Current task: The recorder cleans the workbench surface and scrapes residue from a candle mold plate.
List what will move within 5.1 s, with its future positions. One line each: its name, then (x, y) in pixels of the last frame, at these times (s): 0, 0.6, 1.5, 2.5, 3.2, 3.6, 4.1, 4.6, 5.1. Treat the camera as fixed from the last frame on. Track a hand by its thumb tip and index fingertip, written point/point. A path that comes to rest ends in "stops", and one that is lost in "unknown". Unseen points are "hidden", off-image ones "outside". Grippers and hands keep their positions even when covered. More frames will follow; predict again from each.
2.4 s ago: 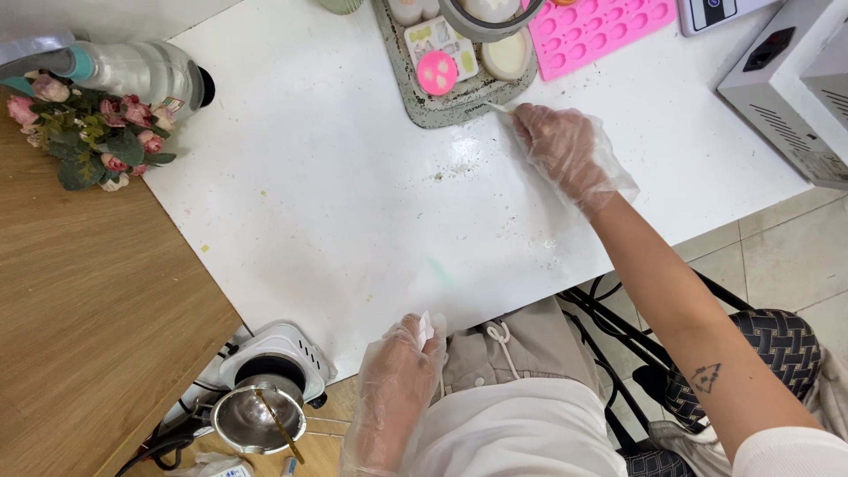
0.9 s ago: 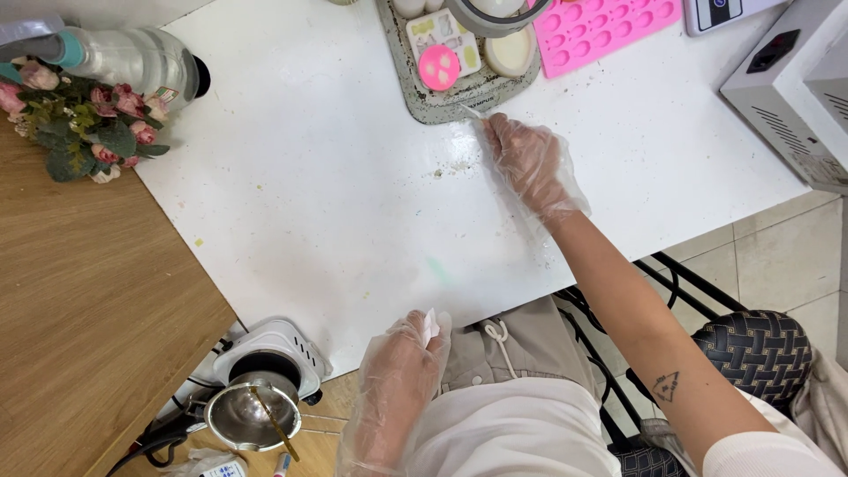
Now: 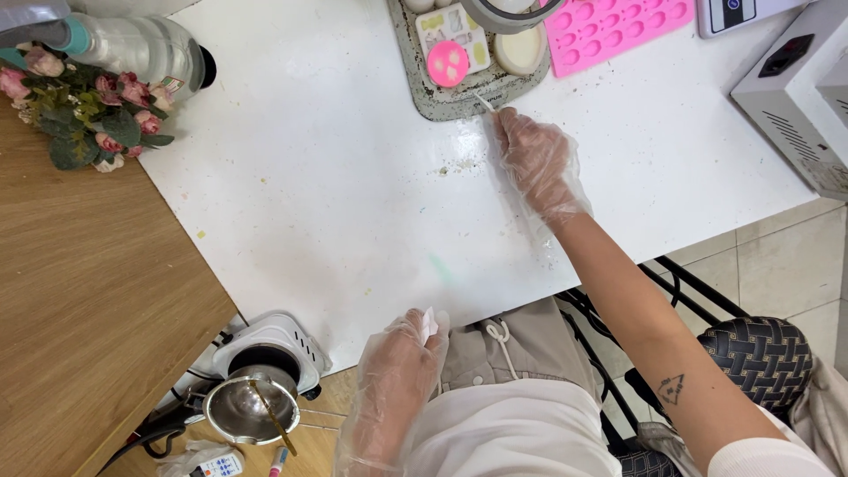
yellow-handled craft knife: (492, 109) (498, 105) (486, 96) (484, 104) (479, 104) (470, 104) (467, 96) (477, 98) (475, 88)
right hand: (497, 122)/(503, 129) (495, 115)/(506, 127) (488, 111)/(494, 115) (485, 116)/(497, 121) (485, 115)/(495, 119) (483, 113)/(492, 115) (495, 110)/(488, 89) (490, 105)/(496, 90) (489, 100)/(498, 87)

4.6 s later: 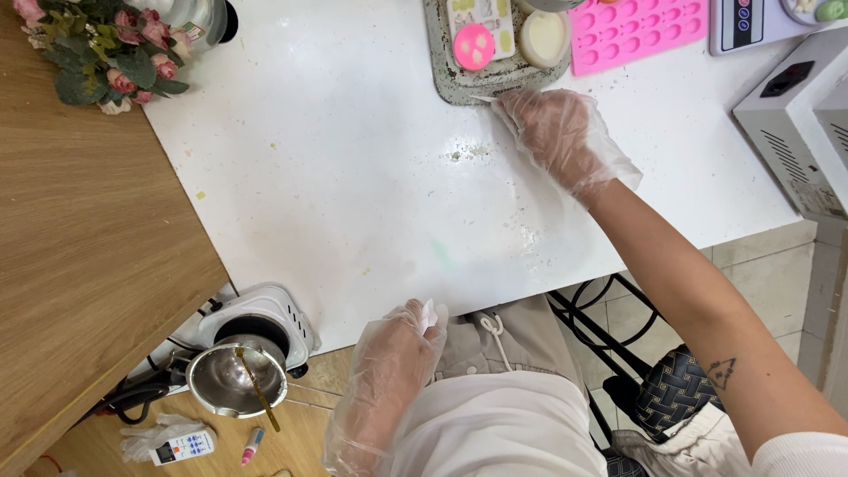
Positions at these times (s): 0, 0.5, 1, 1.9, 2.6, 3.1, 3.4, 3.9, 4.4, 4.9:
yellow-handled craft knife: (493, 101) (494, 90) (492, 97) (492, 102) (492, 102) (486, 99) (489, 96) (496, 88) (526, 107) (542, 100)
right hand: (506, 108)/(512, 95) (507, 103)/(515, 92) (511, 105)/(524, 96) (502, 107)/(520, 109) (501, 105)/(521, 108) (493, 104)/(505, 101) (503, 107)/(510, 97) (507, 101)/(510, 92) (520, 107)/(536, 109) (548, 108)/(554, 124)

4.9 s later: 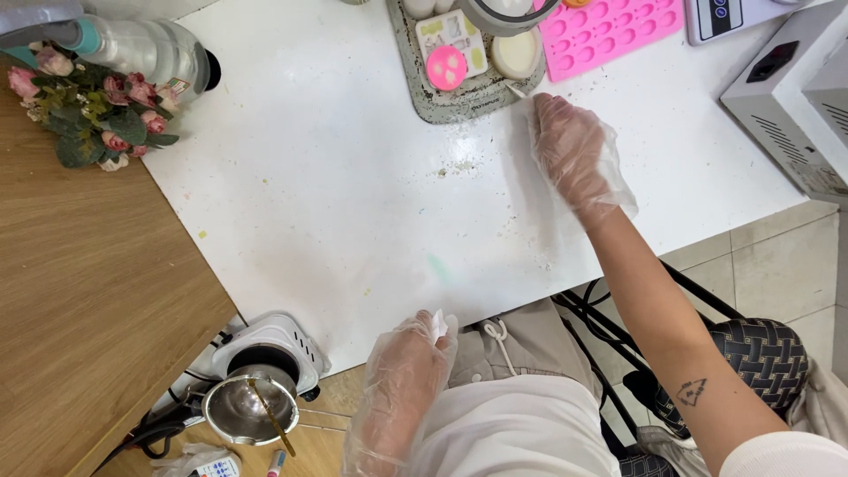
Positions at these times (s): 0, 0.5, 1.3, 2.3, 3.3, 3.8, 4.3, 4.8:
yellow-handled craft knife: (525, 97) (480, 121) (461, 119) (461, 116) (477, 109) (470, 117) (481, 95) (492, 117)
left hand: (445, 324)/(430, 333) (448, 325)/(432, 336) (444, 329)/(428, 339) (448, 334)/(432, 342) (445, 341)/(431, 344) stops
right hand: (531, 104)/(539, 120) (489, 115)/(508, 132) (479, 120)/(491, 124) (493, 126)/(495, 122) (490, 113)/(493, 105) (480, 117)/(497, 115) (490, 106)/(507, 102) (508, 115)/(510, 103)

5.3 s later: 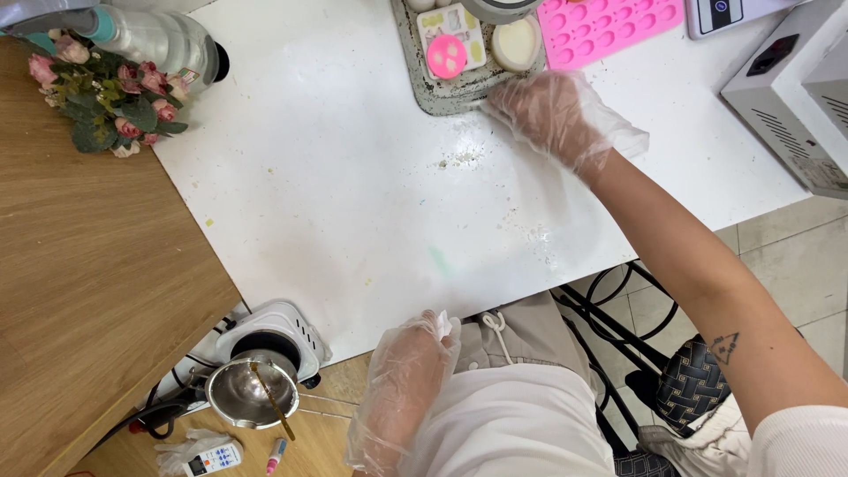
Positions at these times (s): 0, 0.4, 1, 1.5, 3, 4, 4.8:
yellow-handled craft knife: (485, 103) (486, 117) (505, 149) (495, 225) (436, 435) (328, 398) (329, 407)
crumpled white tissue: (444, 325) (443, 326) (442, 330) (428, 251) outside (352, 437) (381, 429)
left hand: (451, 334)/(437, 333) (450, 336)/(434, 335) (451, 338)/(437, 335) (403, 243)/(428, 228) outside/(395, 455) (335, 431)/(381, 420) (340, 422)/(386, 412)
right hand: (496, 107)/(511, 99) (492, 110)/(516, 110) (510, 144)/(510, 153) (505, 245)/(495, 235) (448, 428)/(433, 447) (334, 407)/(334, 389) (324, 416)/(353, 407)

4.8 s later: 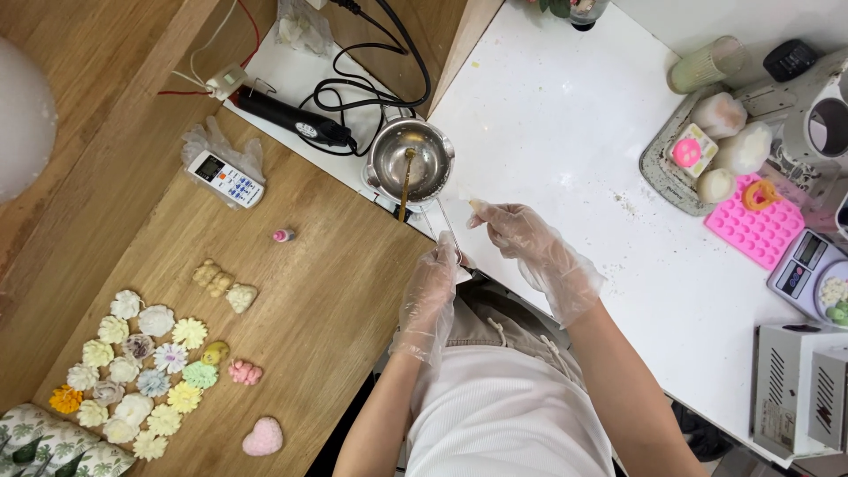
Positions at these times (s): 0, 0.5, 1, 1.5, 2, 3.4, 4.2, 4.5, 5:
yellow-handled craft knife: (476, 205) (627, 240) (717, 189) (711, 168) (686, 175) (692, 167) (683, 163) (671, 185) (782, 274)
crumpled white tissue: (458, 273) (446, 285) (557, 310) (604, 300) (594, 284) (587, 275) (593, 273) (588, 274) (577, 282)
left hand: (447, 234)/(465, 268) (452, 251)/(450, 280) (587, 282)/(535, 295) (634, 274)/(577, 289) (624, 264)/(572, 280) (611, 259)/(568, 270) (622, 254)/(573, 265) (615, 258)/(566, 257) (598, 273)/(560, 265)
right hand: (478, 202)/(475, 229) (633, 245)/(621, 249) (722, 205)/(722, 189) (712, 178)/(708, 175) (691, 181)/(691, 171) (695, 177)/(693, 158) (690, 175)/(685, 163) (686, 199)/(685, 185) (781, 280)/(779, 282)

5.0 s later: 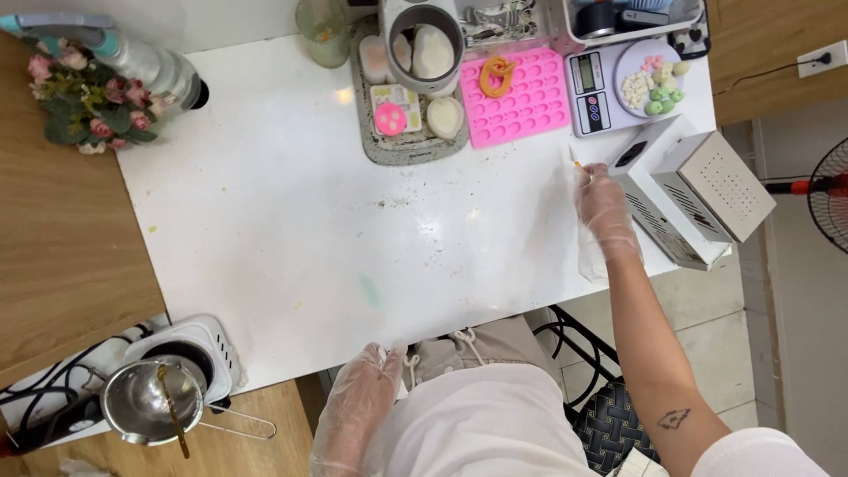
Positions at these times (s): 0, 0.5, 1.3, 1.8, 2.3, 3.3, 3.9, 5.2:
yellow-handled craft knife: (579, 166) (578, 151) (498, 168) (526, 170) (490, 158) (439, 182) stops
left hand: (395, 352)/(375, 351) (406, 351)/(378, 351) (400, 357)/(374, 355) (402, 363)/(376, 359) (399, 364)/(380, 365) (399, 364)/(381, 377) stops
right hand: (580, 174)/(584, 172) (586, 157)/(587, 151) (505, 184)/(502, 175) (529, 175)/(526, 173) (500, 172)/(494, 160) (452, 193)/(446, 179) (462, 189)/(453, 175) (457, 196)/(448, 184)

